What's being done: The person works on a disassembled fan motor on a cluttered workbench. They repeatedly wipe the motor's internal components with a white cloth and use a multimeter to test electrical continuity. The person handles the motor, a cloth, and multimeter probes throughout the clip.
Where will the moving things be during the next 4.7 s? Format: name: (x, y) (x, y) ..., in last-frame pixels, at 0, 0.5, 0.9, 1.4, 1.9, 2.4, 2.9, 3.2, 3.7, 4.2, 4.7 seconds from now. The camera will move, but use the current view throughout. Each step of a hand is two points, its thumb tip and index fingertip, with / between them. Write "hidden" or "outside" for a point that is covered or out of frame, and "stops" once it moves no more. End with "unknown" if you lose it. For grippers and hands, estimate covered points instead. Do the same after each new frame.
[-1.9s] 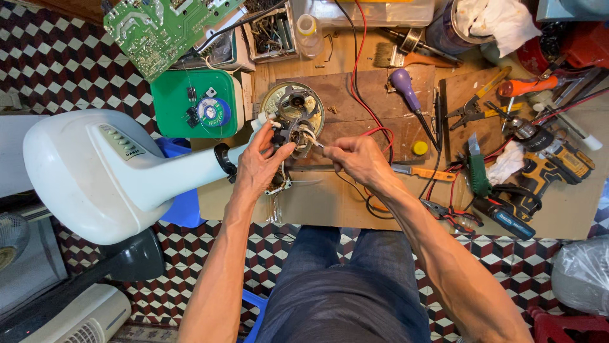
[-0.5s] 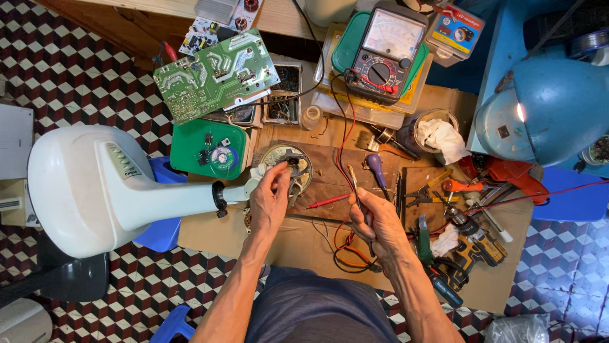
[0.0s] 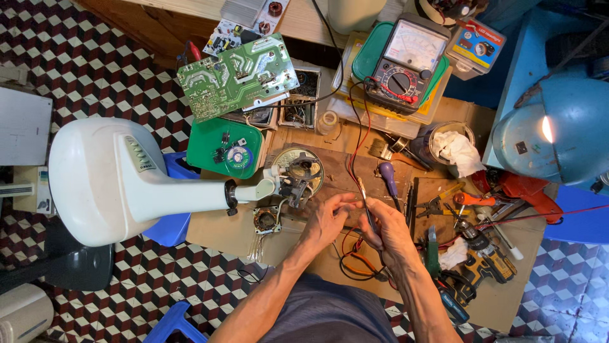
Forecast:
metal tweezers: (366, 207) (377, 205) (379, 209) (453, 227) (468, 217) (465, 195) (451, 212) (447, 220) (437, 222) (430, 217) (463, 178)
crumpled white tissue: (457, 152) (457, 152) (457, 152) (457, 152) (445, 146) (434, 140) (438, 191) (435, 204) (420, 203) (419, 207) (431, 139)
left hand: (346, 205)/(351, 195) (356, 194)/(358, 188) (354, 196)/(362, 195) (429, 172)/(426, 164) (464, 148)/(467, 136) (423, 150)/(421, 152) (425, 203)/(420, 199) (415, 197)/(415, 203) (405, 182)/(413, 192) (415, 187)/(417, 185) (418, 143)/(415, 139)
right hand: (372, 199)/(360, 207) (378, 211)/(382, 208) (383, 219)/(386, 217) (450, 239)/(439, 240) (471, 229)/(459, 228) (468, 202)/(450, 202) (461, 207)/(440, 208) (458, 212)/(438, 212) (446, 216)/(427, 218) (437, 217)/(420, 217) (463, 185)/(467, 181)

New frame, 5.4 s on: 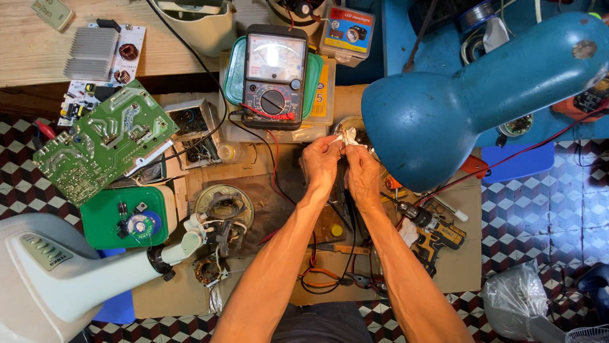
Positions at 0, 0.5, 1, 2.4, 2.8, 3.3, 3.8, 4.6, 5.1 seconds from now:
metal tweezers: (346, 146) (345, 149) (359, 160) (330, 246) (327, 252) (332, 260) stops
crumpled white tissue: (350, 138) (341, 143) (364, 145) stops
small scrap of white tissue: hidden hidden (309, 171) (314, 230) (315, 232) (315, 245) (320, 245) (322, 248) (324, 250)
left hand: (340, 142)/(337, 139) (329, 153)/(329, 150) (299, 172)/(304, 166) (308, 239)/(317, 223) (306, 235)/(309, 225) (314, 249)/(309, 225) (317, 254)/(309, 224) (316, 254)/(311, 221) (315, 260)/(308, 223)
right hand: (351, 147)/(342, 152) (350, 147)/(341, 153) (364, 170)/(358, 165) (337, 252)/(329, 255) (332, 265)/(331, 254) (340, 279)/(339, 261) (339, 277)/(331, 276) (342, 277)/(332, 283) (340, 276)/(333, 276)

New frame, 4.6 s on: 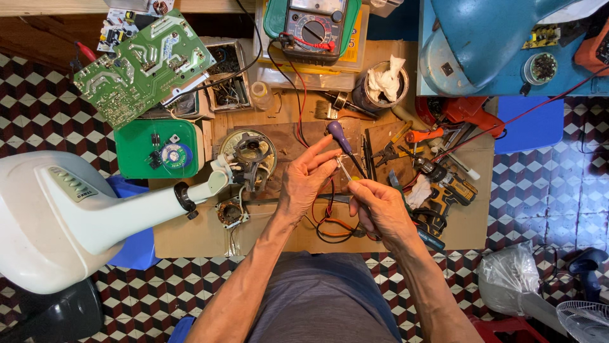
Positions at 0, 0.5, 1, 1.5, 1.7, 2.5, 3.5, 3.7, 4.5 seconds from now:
metal tweezers: (346, 174) (350, 174) (351, 198) (355, 213) (349, 213) (337, 219) (268, 172) (264, 163) (261, 159)
small scrap of white tissue: (339, 159) (340, 161) (336, 173) (341, 189) (336, 190) (331, 206) (260, 162) hidden hidden
fan motor housing: (247, 156) (247, 156) (247, 156) (247, 156) (247, 156) (247, 156) (248, 156) (257, 155) (261, 161)
left hand: (332, 164)/(329, 137) (332, 167)/(326, 138) (324, 173)/(337, 168) (327, 177)/(338, 176) (323, 184)/(333, 181) (222, 206)/(232, 210) (239, 146)/(232, 127) (245, 143)/(245, 129) (250, 142)/(253, 134)
right hand: (357, 184)/(345, 193) (354, 184)/(347, 188) (358, 195)/(345, 207) (357, 201)/(346, 211) (354, 204)/(345, 218) (345, 229)/(338, 237) (273, 178)/(276, 190) (269, 168)/(278, 178) (261, 161)/(267, 167)

